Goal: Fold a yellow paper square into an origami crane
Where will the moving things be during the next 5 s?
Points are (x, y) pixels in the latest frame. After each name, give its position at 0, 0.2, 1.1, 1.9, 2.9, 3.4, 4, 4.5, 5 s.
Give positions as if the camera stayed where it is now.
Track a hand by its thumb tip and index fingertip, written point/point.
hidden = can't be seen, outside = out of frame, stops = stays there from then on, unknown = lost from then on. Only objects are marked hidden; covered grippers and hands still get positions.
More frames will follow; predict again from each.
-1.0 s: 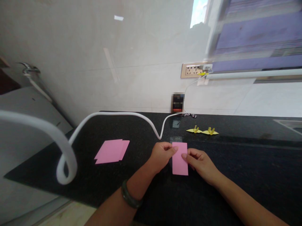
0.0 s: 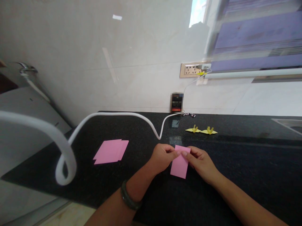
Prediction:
folded pink paper sheet: (180, 162) (180, 164) (182, 165) (180, 160) (182, 162) (179, 161) (169, 147) (175, 152) (174, 149)
left hand: (180, 152)/(178, 157) (182, 155)/(179, 160) (181, 155)/(179, 162) (179, 150)/(176, 157) (178, 150)/(176, 157) (177, 149)/(175, 156) (164, 137)/(163, 145) (171, 142)/(169, 149) (171, 141)/(170, 147)
right hand: (184, 153)/(181, 155) (184, 152)/(183, 155) (183, 152)/(185, 157) (187, 148)/(186, 155) (185, 147)/(185, 153) (183, 150)/(182, 159) (180, 157)/(178, 162) (179, 158)/(181, 166) (185, 161)/(178, 159)

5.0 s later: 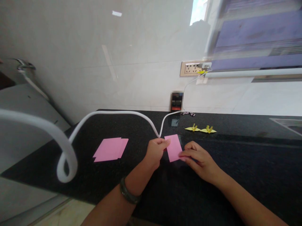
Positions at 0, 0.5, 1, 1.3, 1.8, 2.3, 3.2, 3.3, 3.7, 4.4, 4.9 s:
folded pink paper sheet: (174, 148) (180, 149) (179, 154) (179, 150) (180, 151) (179, 154) (179, 155) (179, 155) (179, 155) (180, 155) (177, 154)
left hand: (171, 140)/(170, 146) (176, 147)/(177, 152) (182, 152)/(182, 149) (178, 147)/(179, 144) (176, 145)/(181, 147) (181, 149)/(182, 148) (180, 149)/(182, 150) (180, 149)/(182, 150) (181, 149)/(182, 149) (180, 149)/(183, 149) (177, 147)/(177, 151)
right hand: (184, 159)/(178, 157) (187, 148)/(185, 151) (185, 153)/(184, 154) (185, 150)/(184, 152) (186, 149)/(187, 153) (185, 150)/(184, 155) (185, 151)/(183, 152) (185, 150)/(183, 152) (185, 150)/(183, 152) (186, 150)/(184, 152) (189, 152)/(185, 153)

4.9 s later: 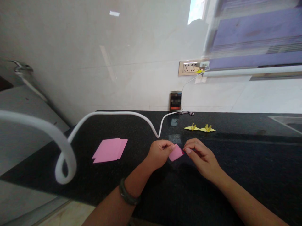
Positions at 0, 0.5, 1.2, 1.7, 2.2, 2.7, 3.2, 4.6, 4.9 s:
folded pink paper sheet: (176, 153) (176, 153) (178, 150) (179, 153) (180, 161) (183, 154) (183, 156) (184, 163) (183, 162)
left hand: (176, 146)/(176, 151) (174, 146)/(176, 151) (175, 145)/(177, 147) (178, 148)/(178, 149) (178, 155)/(179, 158) (177, 150)/(179, 155) (176, 152)/(178, 155) (180, 156)/(180, 161) (178, 155)/(179, 160)
right hand: (188, 151)/(184, 153) (178, 161)/(182, 163) (177, 154)/(176, 154) (183, 149)/(182, 153) (184, 157)/(182, 160) (185, 152)/(184, 152) (187, 153)/(185, 155) stops

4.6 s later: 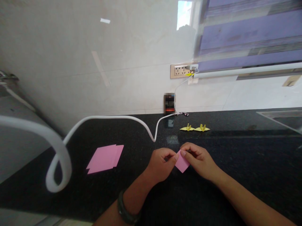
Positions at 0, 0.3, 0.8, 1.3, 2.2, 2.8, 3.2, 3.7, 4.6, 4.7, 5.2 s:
folded pink paper sheet: (182, 162) (181, 161) (180, 163) (177, 157) (177, 157) (181, 149) (181, 152) (181, 152) (177, 153) (174, 149) (178, 154)
left hand: (177, 156)/(178, 161) (176, 154)/(177, 160) (177, 155)/(178, 161) (173, 150)/(174, 155) (174, 148)/(174, 157) (174, 146)/(177, 147) (178, 152)/(178, 144) (178, 152)/(179, 144) (173, 148)/(175, 146) (173, 146)/(174, 148) (177, 152)/(178, 153)
right hand: (182, 152)/(182, 155) (183, 152)/(181, 156) (184, 156)/(184, 160) (184, 154)/(184, 157) (180, 150)/(184, 157) (184, 146)/(185, 154) (183, 146)/(182, 154) (183, 147)/(183, 154) (183, 145)/(182, 157) (187, 143)/(181, 147) (182, 149)/(183, 151)

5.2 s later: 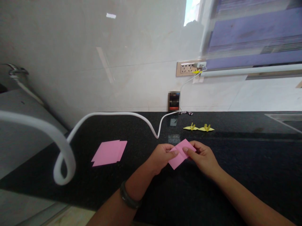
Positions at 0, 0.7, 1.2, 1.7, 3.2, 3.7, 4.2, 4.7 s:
folded pink paper sheet: (181, 154) (175, 156) (172, 154) (171, 153) (172, 155) (175, 156) (175, 155) (175, 153)
left hand: (180, 152)/(181, 153) (175, 146)/(176, 151) (174, 146)/(176, 149) (173, 144)/(175, 147) (175, 145)/(173, 148) (177, 149)/(176, 151) (176, 147)/(175, 149) (175, 145)/(172, 147)
right hand: (185, 149)/(186, 151) (189, 154)/(180, 147) (186, 157)/(176, 151) (185, 158)/(174, 149) (185, 157)/(174, 151) (181, 152)/(179, 155) (184, 151)/(182, 156) (187, 144)/(184, 145)

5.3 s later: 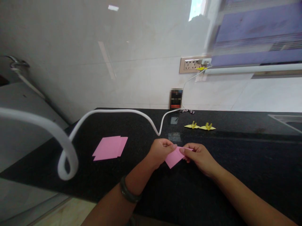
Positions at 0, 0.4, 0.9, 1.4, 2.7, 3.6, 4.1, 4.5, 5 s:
folded pink paper sheet: (176, 156) (175, 158) (174, 154) (175, 153) (180, 155) (177, 159) (178, 164) (182, 167) (181, 167)
left hand: (179, 146)/(175, 149) (181, 149)/(178, 152) (176, 145)/(173, 149) (176, 145)/(174, 150) (183, 153)/(180, 151) (179, 146)/(180, 153) (180, 145)/(184, 157) (182, 149)/(185, 159) (182, 149)/(182, 158)
right hand: (181, 149)/(183, 156) (181, 151)/(182, 155) (190, 140)/(188, 149) (187, 145)/(185, 148) (189, 142)/(188, 145) (187, 146)/(182, 145) (184, 150)/(182, 151) stops

